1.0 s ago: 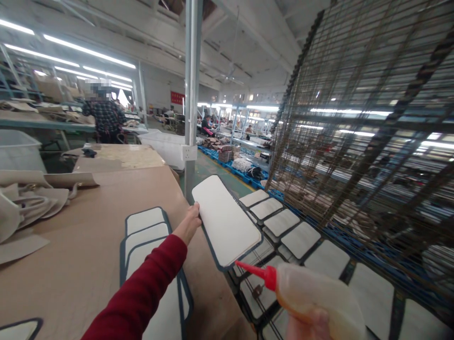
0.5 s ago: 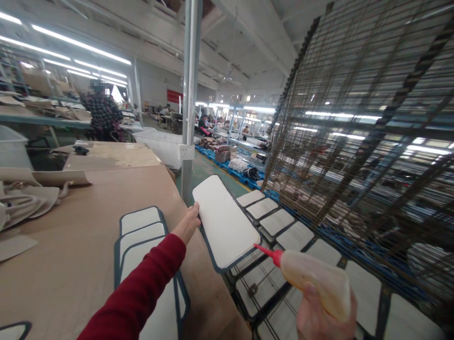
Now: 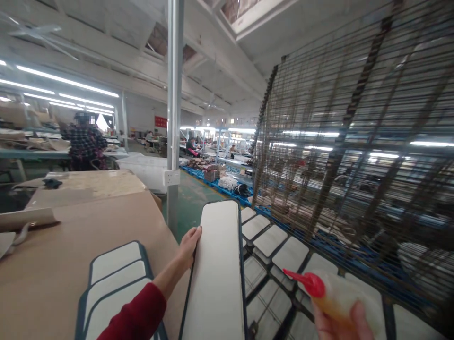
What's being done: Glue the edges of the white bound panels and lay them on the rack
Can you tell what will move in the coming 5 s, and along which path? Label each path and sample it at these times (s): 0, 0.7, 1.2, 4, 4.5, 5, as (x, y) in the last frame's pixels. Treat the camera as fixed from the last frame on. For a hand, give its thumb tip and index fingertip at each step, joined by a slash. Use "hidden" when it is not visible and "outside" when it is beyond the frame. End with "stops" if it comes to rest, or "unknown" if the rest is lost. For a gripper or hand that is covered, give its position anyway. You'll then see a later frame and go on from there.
glue squeeze bottle with red nozzle: (340, 298) (387, 270) (380, 270) hidden hidden (358, 285)
white panel with dark binding: (216, 274) (233, 285) (229, 286) (259, 263) (233, 276) (195, 295)
left hand: (206, 225)/(203, 234) (231, 240)/(222, 249) (227, 242)/(222, 252) (242, 254)/(239, 234) unknown
right hand: (357, 295)/(341, 286) (393, 277)/(403, 250) (386, 278)/(391, 249) unknown

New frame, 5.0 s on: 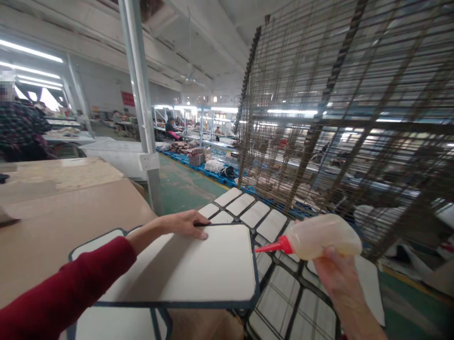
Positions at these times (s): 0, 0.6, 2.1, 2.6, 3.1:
glue squeeze bottle with red nozzle: (319, 237) (319, 249) (322, 261) (317, 262) hidden
white panel with dark binding: (181, 266) (182, 279) (177, 271) (179, 272) (184, 276)
left hand: (206, 239)/(207, 232) (199, 250)/(209, 234) (198, 241)/(204, 243) stops
right hand: (324, 240)/(320, 216) (326, 254)/(316, 223) (321, 267)/(317, 249) (315, 262)/(324, 246) unknown

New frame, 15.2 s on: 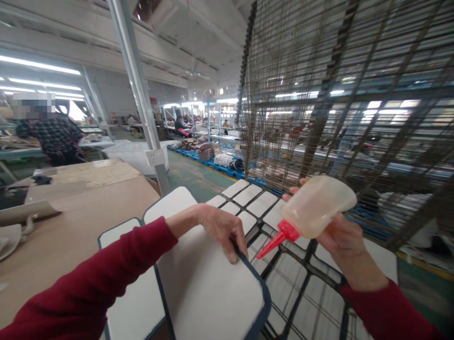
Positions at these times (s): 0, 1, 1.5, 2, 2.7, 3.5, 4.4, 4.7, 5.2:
glue squeeze bottle with red nozzle: (314, 208) (273, 209) (271, 209) (277, 210) (286, 210) (283, 216) (281, 225) (283, 228) (282, 232)
white panel with dark binding: (206, 279) (188, 271) (187, 273) (189, 275) (178, 268) (172, 267) (172, 264) (172, 261) (170, 258)
left hand: (238, 277)/(250, 274) (216, 265)/(231, 264) (214, 265)/(232, 264) (218, 263)/(235, 266) (212, 246)/(225, 246) (205, 233)/(213, 239) (204, 226)/(211, 230) (203, 225)/(210, 229) (200, 223)/(206, 226)
right hand: (334, 212)/(307, 182) (283, 210)/(267, 186) (279, 211)/(265, 187) (289, 210)/(271, 188) (296, 213)/(285, 191) (288, 215)/(287, 194) (287, 227)/(286, 206) (288, 231)/(288, 209) (291, 233)/(283, 209)

